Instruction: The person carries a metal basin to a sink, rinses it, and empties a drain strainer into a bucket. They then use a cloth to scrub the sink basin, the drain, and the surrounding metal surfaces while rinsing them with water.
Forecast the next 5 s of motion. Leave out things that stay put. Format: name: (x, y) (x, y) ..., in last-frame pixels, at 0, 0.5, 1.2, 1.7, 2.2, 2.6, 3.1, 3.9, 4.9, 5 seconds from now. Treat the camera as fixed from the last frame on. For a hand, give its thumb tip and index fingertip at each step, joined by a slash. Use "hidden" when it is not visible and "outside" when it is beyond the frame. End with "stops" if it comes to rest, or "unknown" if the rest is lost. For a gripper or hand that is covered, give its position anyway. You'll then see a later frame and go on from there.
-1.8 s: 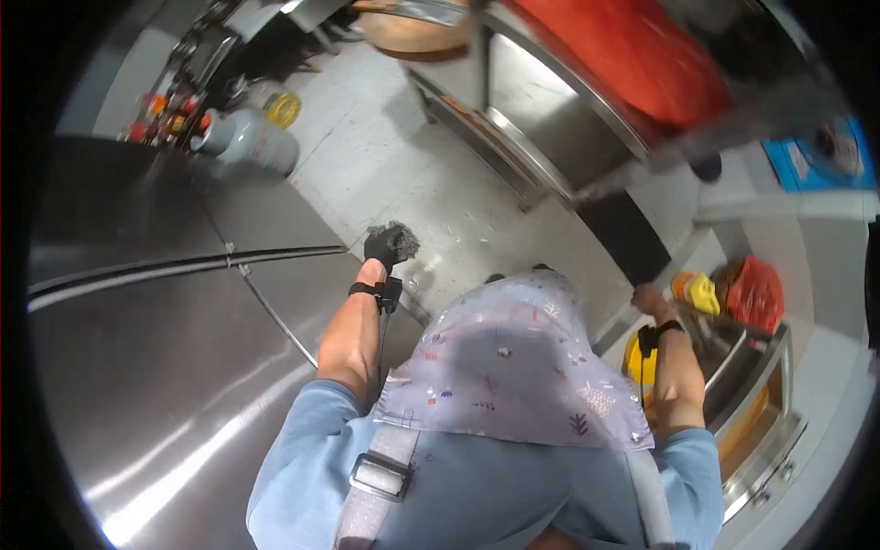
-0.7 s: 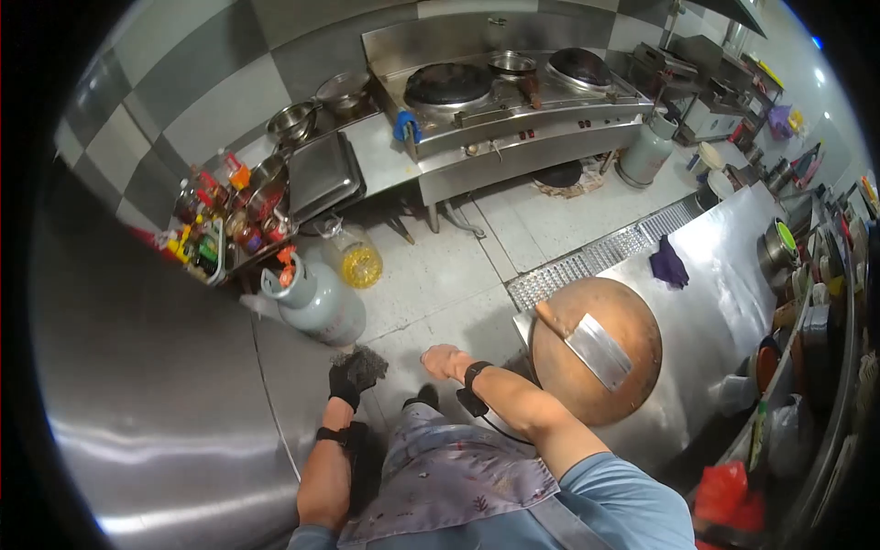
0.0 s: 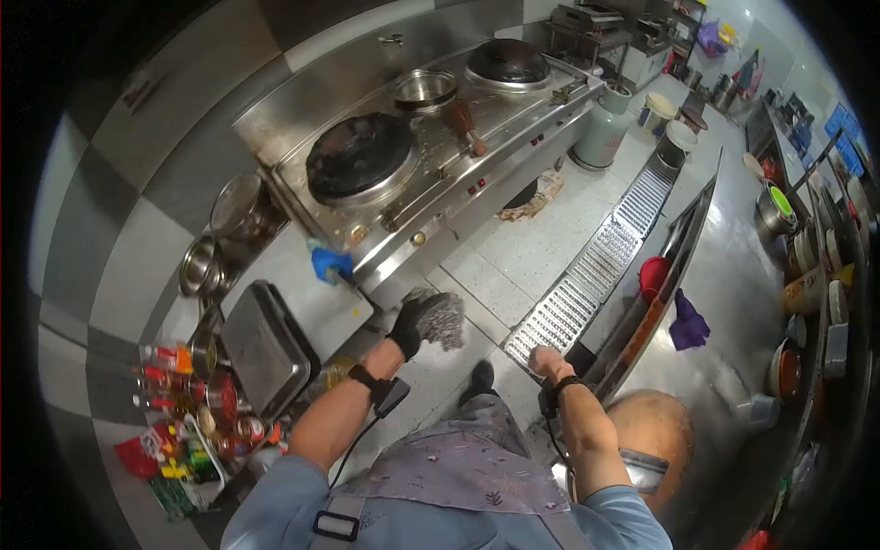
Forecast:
stainless steel basin: (425, 91) (425, 91) (425, 91) (425, 91) (425, 88) (423, 83) (441, 66) (402, 102) (373, 463) (393, 504)
steel wool scrubber: (441, 319) (480, 175) (456, 127) (465, 124) (461, 122) (461, 123) hidden hidden hidden hidden
bamboo wok brush: (463, 125) (463, 125) (463, 124) (444, 149) (444, 149) (444, 149) (444, 149) (444, 149) hidden hidden
left hand: (433, 299)/(449, 299) (469, 156)/(481, 162) (448, 115)/(455, 119) (468, 116)/(468, 121) (467, 117)/(464, 124) (466, 117)/(462, 125) (449, 124)/(438, 131) (424, 138)/(417, 139) (433, 463)/(426, 474) (473, 518)/(450, 506)
right hand: (533, 361)/(535, 360) (549, 257)/(550, 257) (464, 125)/(471, 128) (470, 103)/(463, 109) (451, 80)/(454, 83) (451, 68)/(454, 73) (470, 50)/(471, 54) (429, 68)/(426, 77) (317, 419)/(321, 426) (332, 472)/(337, 477)

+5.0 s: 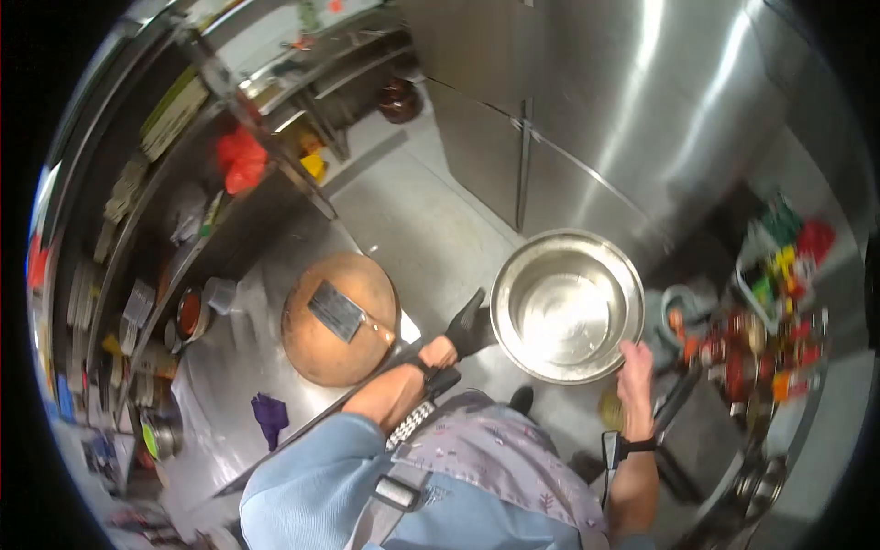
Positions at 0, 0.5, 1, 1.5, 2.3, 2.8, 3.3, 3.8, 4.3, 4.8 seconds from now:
stainless steel basin: (567, 307) (481, 219) (406, 171) (350, 157) (288, 163) (272, 209) (273, 223) (282, 224) stops
left hand: (486, 300)/(510, 309) (456, 237)/(461, 241) (400, 184)/(405, 185) (348, 161)/(352, 161) (295, 150)/(293, 157) (270, 198)/(272, 200) (265, 215)/(268, 220) (274, 217)/(277, 225) stops
right hand: (623, 342)/(619, 335) (515, 191)/(515, 197) (432, 129)/(439, 133) (359, 111)/(362, 113) (286, 121)/(289, 121) (268, 161)/(269, 163) (248, 197)/(248, 198) (250, 212)/(250, 214) stops

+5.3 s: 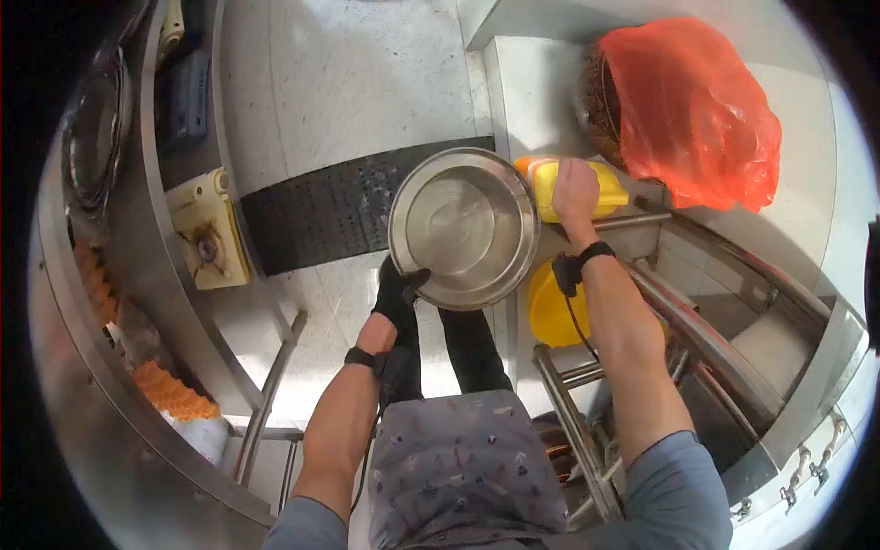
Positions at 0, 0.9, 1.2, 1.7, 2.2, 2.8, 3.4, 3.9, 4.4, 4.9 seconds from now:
stainless steel basin: (463, 228) (465, 228) (466, 231) (460, 261) (389, 342) outside outside (649, 515) (648, 494) (649, 504)
left hand: (428, 273)/(416, 250) (430, 278)/(416, 252) (432, 279)/(416, 252) (417, 312)/(411, 282) (322, 510)/(343, 477) outside outside (729, 531)/(740, 530) (736, 530)/(741, 527) (725, 506)/(731, 498)
right hand: (562, 162)/(562, 169) (558, 160)/(561, 168) (559, 164)/(560, 172) (573, 204)/(585, 197) outside outside outside (632, 533)/(629, 524) (625, 515)/(621, 508) (626, 524)/(622, 520)

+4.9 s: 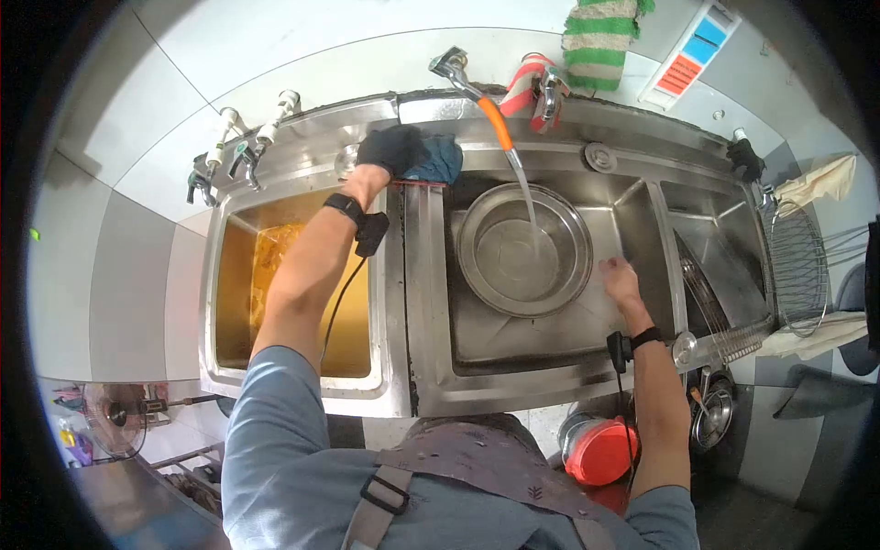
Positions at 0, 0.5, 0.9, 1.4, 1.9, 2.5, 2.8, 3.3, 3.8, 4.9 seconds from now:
dark blue cloth: (435, 158) (426, 146) (517, 193) (522, 256) (522, 256) (522, 256) (522, 256) (537, 269) (527, 266) (522, 254)
red chopstick: (418, 184) (418, 184) (418, 184) (404, 172) (522, 237) (554, 220) (565, 227) (542, 202) hidden hidden
left hand: (422, 146)/(419, 137) (405, 130)/(408, 115) (476, 181)/(486, 155) (391, 188)/(389, 186) (492, 241)/(495, 233) (496, 253)/(489, 253) (528, 249)/(522, 244) (544, 236)/(537, 234) (538, 236)/(531, 225) (504, 256)/(503, 246)
right hand: (602, 263)/(610, 262) (558, 243)/(560, 236) (495, 191)/(504, 165) (554, 256)/(564, 240) (544, 251)/(548, 246) (590, 231)/(589, 235) (598, 228)/(596, 232) (546, 203)/(545, 205) (528, 201)/(529, 197) (617, 184)/(615, 182)

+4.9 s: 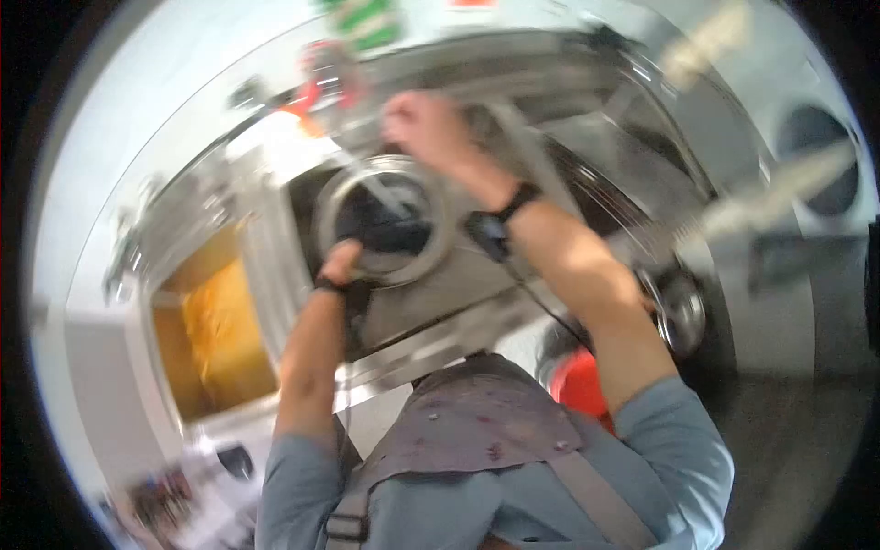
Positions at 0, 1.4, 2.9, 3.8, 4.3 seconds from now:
steel wool scrubber: hidden (341, 237) (338, 275) (341, 285) hidden
dark blue cloth: (389, 224) (369, 244) stops
red chopstick: hidden (390, 207) (300, 236) (320, 230) (365, 142)
green and white striped towel: (363, 21) (363, 21) (363, 21) outside (334, 218)
left hand: (363, 233)/(361, 224) (331, 220)/(335, 212) (327, 254)/(333, 251) (331, 270)/(337, 268) (343, 237)/(351, 237)
right hand: (388, 121)/(391, 120) (454, 191)/(451, 196) (379, 183)/(382, 190) outside (341, 226)/(325, 227)

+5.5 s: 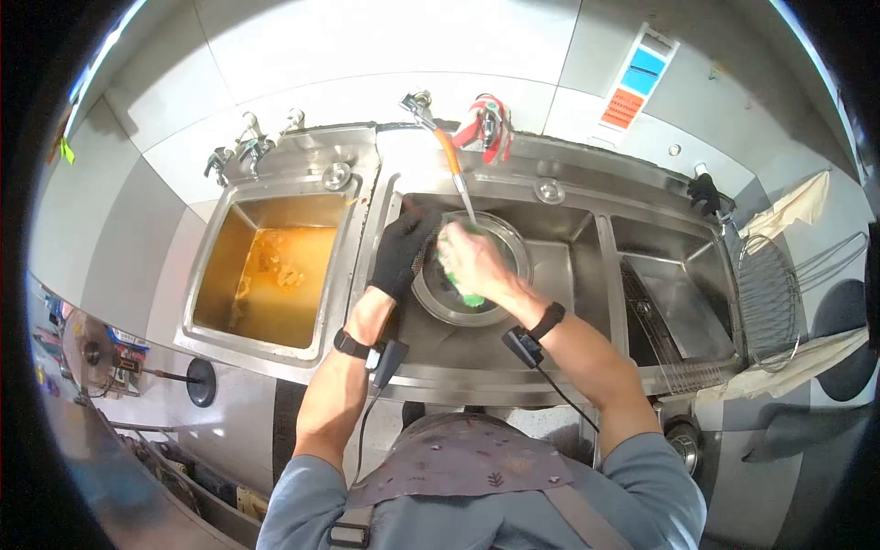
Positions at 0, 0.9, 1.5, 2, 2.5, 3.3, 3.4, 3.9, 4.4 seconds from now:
steel wool scrubber: hidden (398, 240) (397, 270) (396, 296) (374, 297) (387, 304) stops
red chopstick: hidden (412, 275) (421, 324) (389, 302) (368, 303) (381, 311) (383, 311) stops
green and white striped towel: (463, 264) (527, 233) (456, 318) (528, 202) outside (537, 83) (550, 62) (537, 26) (532, 63)
left hand: (431, 226)/(434, 226) (392, 222)/(393, 226) (436, 276)/(438, 283) (398, 271)/(403, 271) (373, 274)/(378, 272) (388, 278)/(395, 279) stops
right hand: (444, 247)/(450, 243) (558, 200)/(544, 194) (433, 289)/(434, 282) (562, 179)/(557, 170) outside (555, 84)/(554, 74) (566, 65)/(566, 56) outside (549, 25)/(560, 14)

